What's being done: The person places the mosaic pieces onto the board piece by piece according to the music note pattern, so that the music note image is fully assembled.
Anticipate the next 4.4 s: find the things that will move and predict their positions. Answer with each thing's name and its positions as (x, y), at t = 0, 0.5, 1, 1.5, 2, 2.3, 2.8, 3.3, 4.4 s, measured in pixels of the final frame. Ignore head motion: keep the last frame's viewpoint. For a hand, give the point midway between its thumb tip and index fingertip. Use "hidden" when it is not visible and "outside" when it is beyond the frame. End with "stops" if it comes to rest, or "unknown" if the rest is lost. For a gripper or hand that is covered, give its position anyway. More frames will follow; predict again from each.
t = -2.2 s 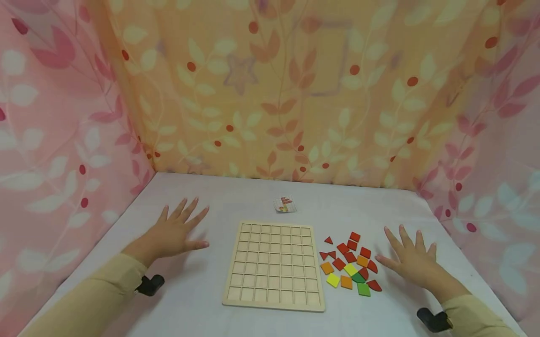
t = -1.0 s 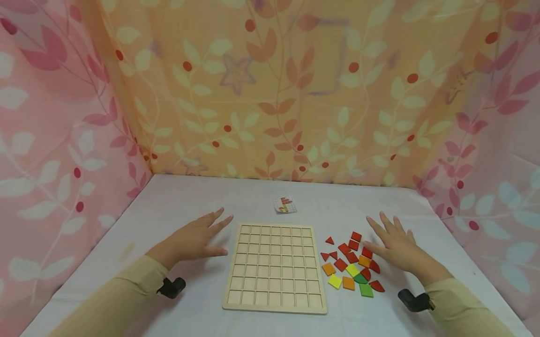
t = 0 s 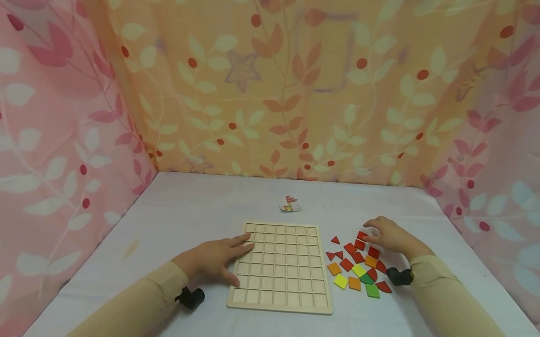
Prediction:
red square tile: (362, 236) (361, 237) (356, 234) (325, 223) (290, 224) (281, 225) stops
right hand: (362, 237) (361, 241) (356, 236) (327, 223) (291, 224) (282, 225) (281, 227) (280, 229) (317, 230)

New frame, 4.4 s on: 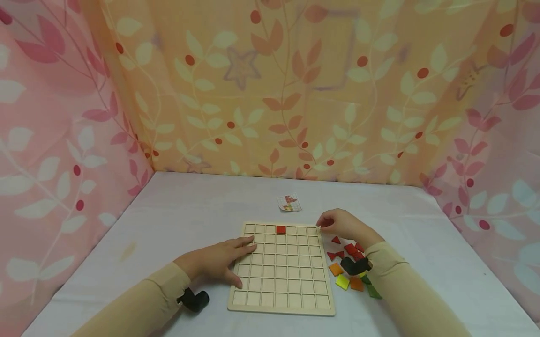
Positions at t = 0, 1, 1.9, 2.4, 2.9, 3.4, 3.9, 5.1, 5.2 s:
red triangle tile: (336, 241) (336, 241) (318, 226) (298, 227) (292, 227) stops
right hand: (318, 231) (334, 241) (318, 229) (298, 227) (290, 229) (289, 231) (290, 231) (338, 241) (341, 244)

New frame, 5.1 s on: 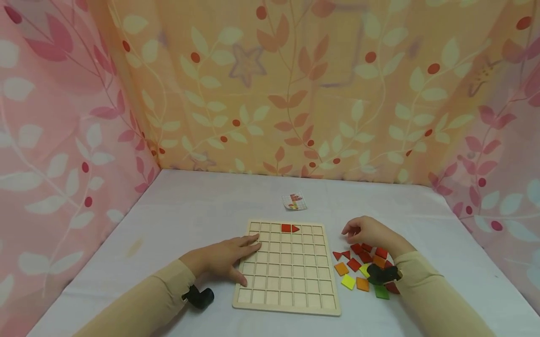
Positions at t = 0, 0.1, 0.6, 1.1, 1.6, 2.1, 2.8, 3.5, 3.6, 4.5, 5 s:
red square tile: (356, 248) (356, 248) (357, 249) (356, 248) (336, 238) (303, 232) (286, 235) stops
right hand: (343, 240) (347, 243) (355, 252) (353, 251) (336, 238) (305, 233) (287, 233) (287, 237) (287, 237) (326, 234) (350, 249)

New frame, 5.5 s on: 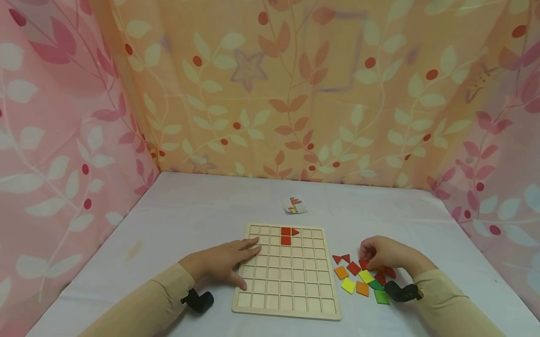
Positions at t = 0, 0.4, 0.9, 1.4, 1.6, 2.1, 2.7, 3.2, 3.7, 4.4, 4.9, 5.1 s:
red square tile: (364, 264) (365, 263) (351, 249) (317, 239) (305, 239) (297, 240) stops
right hand: (364, 267) (365, 266) (349, 251) (316, 238) (305, 239) (297, 239) (298, 241) (305, 239) (328, 244) (334, 260) stops

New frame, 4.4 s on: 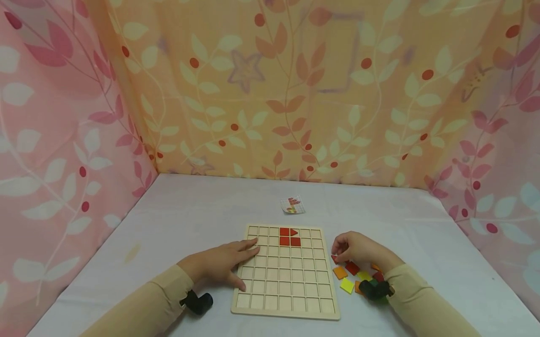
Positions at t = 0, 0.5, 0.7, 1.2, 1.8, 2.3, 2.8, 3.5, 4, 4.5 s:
red triangle tile: (335, 258) (334, 258) (335, 257) (329, 245) (308, 239) (305, 239) stops
right hand: (333, 260) (333, 262) (333, 262) (329, 247) (307, 241) (304, 241) (305, 243) (305, 244) (332, 239) (362, 247)

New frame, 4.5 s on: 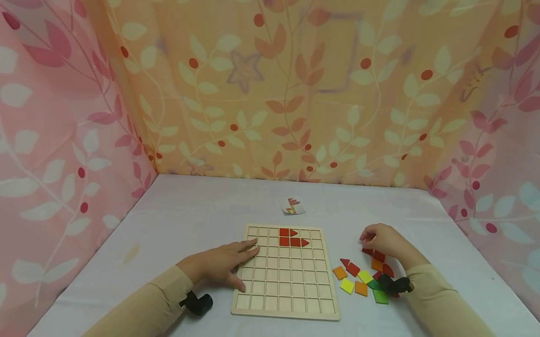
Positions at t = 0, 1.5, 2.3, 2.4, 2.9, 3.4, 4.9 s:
red square tile: (368, 250) (337, 240) (288, 245) (286, 246) (285, 251) stops
right hand: (362, 248) (337, 240) (289, 244) (287, 245) (285, 250) (286, 251) (371, 252)

